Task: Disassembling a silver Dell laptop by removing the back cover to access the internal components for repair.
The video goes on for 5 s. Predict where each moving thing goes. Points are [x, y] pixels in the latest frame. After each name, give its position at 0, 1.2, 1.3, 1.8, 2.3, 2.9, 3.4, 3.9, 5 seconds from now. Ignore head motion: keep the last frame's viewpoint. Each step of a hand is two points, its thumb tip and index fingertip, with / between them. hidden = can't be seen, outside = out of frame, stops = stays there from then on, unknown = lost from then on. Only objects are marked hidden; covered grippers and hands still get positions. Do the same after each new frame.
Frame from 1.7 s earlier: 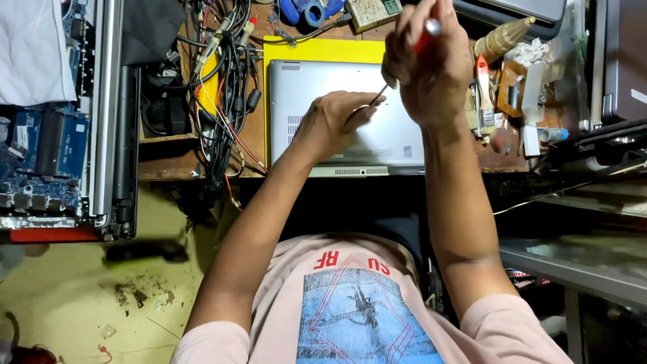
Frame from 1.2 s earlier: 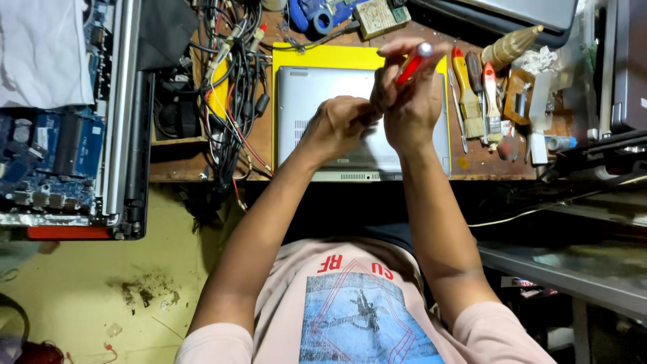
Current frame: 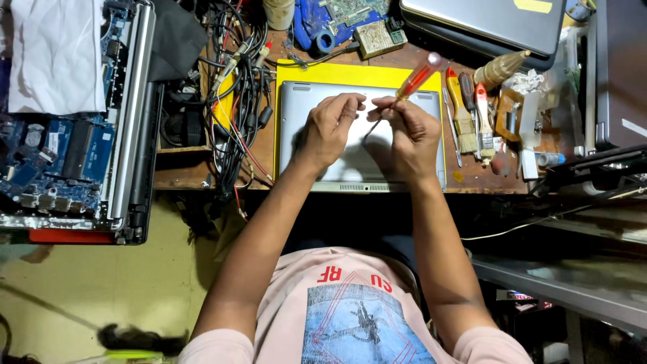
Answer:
red-handled screwdriver: [400, 97] [405, 97] [408, 91] [418, 68] [307, 27] [293, 16] [261, 13] [272, 16] [279, 18]
left hand: [354, 101]/[364, 104] [357, 103]/[364, 106] [356, 102]/[363, 104] [269, 85]/[279, 69] [277, 101]/[280, 68] [288, 75]/[287, 79] [271, 92]/[276, 68] [269, 94]/[279, 74] [271, 91]/[280, 74]
right hand: [383, 107]/[373, 106] [384, 109]/[372, 107] [387, 106]/[373, 99] [379, 84]/[380, 65] [292, 49]/[288, 46] [268, 17]/[272, 8] outside outside outside

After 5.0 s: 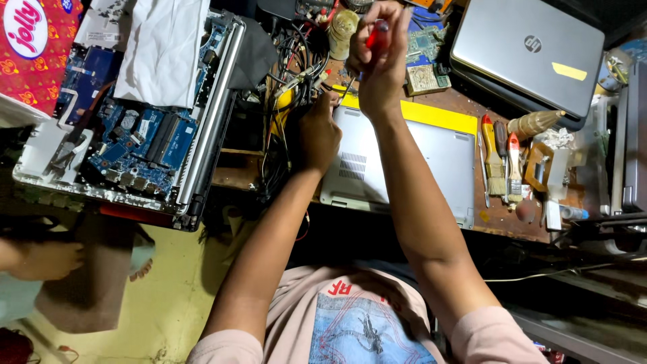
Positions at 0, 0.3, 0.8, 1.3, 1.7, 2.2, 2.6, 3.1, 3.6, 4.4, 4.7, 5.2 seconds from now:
red-handled screwdriver: [368, 57] [367, 56] [361, 50] [358, 54] [359, 68] [373, 70] [391, 87] [358, 109] [368, 100] [360, 99] [356, 103] [359, 91]
left hand: [325, 113]/[337, 99] [327, 118]/[337, 99] [330, 120]/[338, 97] [329, 117]/[335, 95] [324, 107]/[339, 96] [316, 140]/[325, 118] [322, 143]/[333, 127] [325, 141]/[332, 132] [334, 139]/[334, 136] stops
right hand: [406, 19]/[364, 24] [404, 9]/[367, 32] [368, 47]/[347, 58] [342, 78]/[343, 74] [353, 82]/[347, 81] [368, 87]/[350, 74] [372, 105]/[358, 101] [348, 119]/[340, 121] [388, 76]/[368, 78] [378, 78]/[357, 78] [385, 93]/[335, 92] [339, 115]/[335, 108]

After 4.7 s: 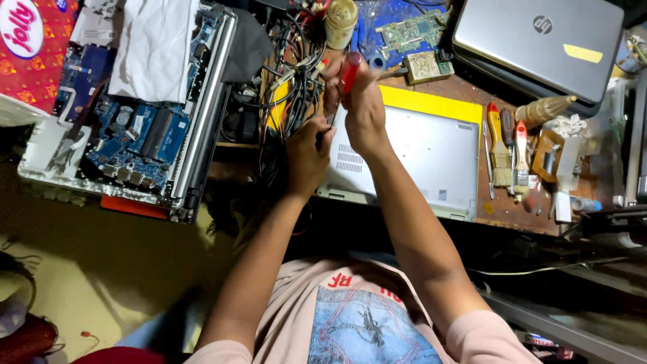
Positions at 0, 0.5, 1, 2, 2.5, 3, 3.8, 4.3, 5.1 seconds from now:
red-handled screwdriver: [344, 91] [348, 81] [348, 98] [344, 117] [354, 161] [329, 195] [336, 221] [325, 219] [318, 198]
left hand: [332, 130]/[328, 130] [332, 132]/[331, 127] [320, 144]/[326, 121] [318, 135]/[326, 116] [313, 185]/[321, 167] [315, 197]/[323, 188] [335, 195]/[321, 186] [328, 187]/[328, 185] [331, 187]/[325, 186]
right hand: [370, 80]/[323, 81] [330, 105]/[326, 97] [338, 107]/[331, 110] [335, 110]/[331, 110] [354, 145]/[350, 141] [336, 172]/[332, 171] [354, 172]/[337, 182] [340, 201]/[334, 162] [318, 179]/[312, 179]

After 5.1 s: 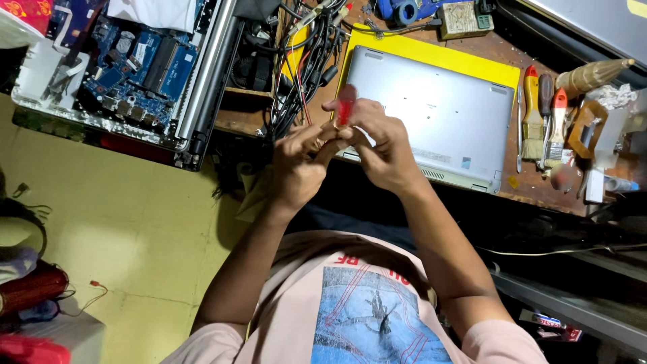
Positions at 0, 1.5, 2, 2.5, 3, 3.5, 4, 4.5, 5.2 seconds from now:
red-handled screwdriver: [343, 120] [347, 109] [407, 102] [577, 85] [562, 64] stops
silver Dell laptop: [425, 118] [425, 118] [425, 118] [425, 118] [423, 119] [446, 114] [479, 75] [486, 73] [486, 72]
silver laptop back cover: [425, 115] [425, 115] [425, 115] [425, 115] [425, 115] [449, 111] [476, 88] [485, 84] [482, 83]
left hand: [346, 141]/[340, 140] [341, 134]/[332, 130] [355, 139]/[351, 123] [341, 104]/[348, 100] [374, 75]/[340, 74] [385, 35]/[358, 63] [372, 24]/[381, 32] [394, 31]/[395, 11] [390, 46]/[402, 26]
right hand: [334, 128]/[327, 128] [331, 131]/[332, 122] [369, 116]/[362, 114] [556, 102]/[547, 97] [510, 120]/[507, 125] [539, 99]/[539, 119] [609, 102]/[593, 82] [621, 88]/[602, 64] [630, 78]/[602, 57]

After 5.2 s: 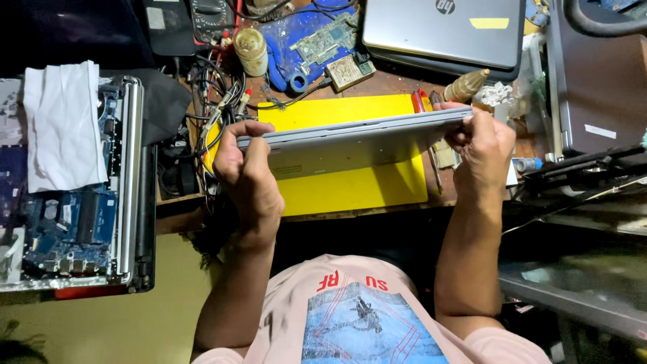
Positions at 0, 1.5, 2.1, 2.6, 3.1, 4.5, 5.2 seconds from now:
silver Dell laptop: [356, 141] [334, 148] [341, 152] [342, 136] [325, 135] [344, 165] [339, 184]
silver laptop back cover: [354, 153] [343, 155] [348, 160] [348, 173] [334, 163] [344, 160] [338, 156]
left hand: [270, 150]/[273, 132] [269, 144]/[279, 145] [281, 158]/[282, 155] [287, 146]/[279, 156] [277, 133]/[277, 128] [280, 149]/[257, 137] [250, 151]/[240, 141]
right hand: [462, 115]/[442, 99] [303, 142]/[318, 139] [305, 135]/[322, 139] [303, 137]/[320, 142] [420, 136]/[423, 105] [412, 130]/[414, 145] [436, 111]/[415, 123]

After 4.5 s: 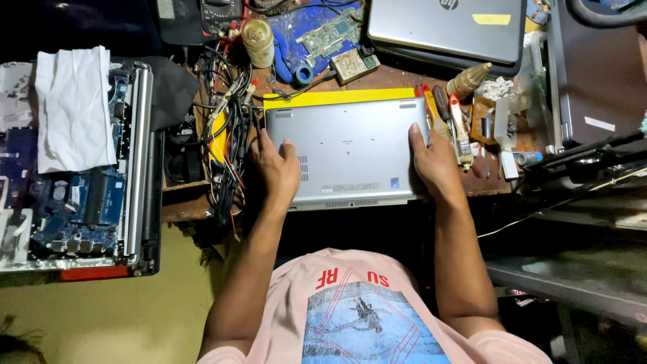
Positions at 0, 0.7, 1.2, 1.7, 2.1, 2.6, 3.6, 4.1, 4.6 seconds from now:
silver Dell laptop: [348, 155] [348, 175] stops
silver laptop back cover: [348, 152] [342, 146] [318, 148] [331, 142] [347, 135] [388, 121] [355, 146] [400, 121] [359, 71]
left hand: [284, 141]/[262, 129] [255, 141]/[245, 132] [227, 148]/[222, 141] [248, 130]/[240, 123] [262, 122]/[261, 112] [255, 125]/[258, 104] [258, 142]/[237, 108] [228, 157]/[318, 126] [260, 97]/[270, 89]
right hand: [414, 123]/[415, 140] [439, 103]/[418, 116] [460, 32]/[382, 28] [418, 108]/[413, 95] [435, 122]/[430, 106] [531, 154]/[500, 98] [470, 154]/[459, 95] [473, 97]/[488, 87] [406, 125]/[402, 116]

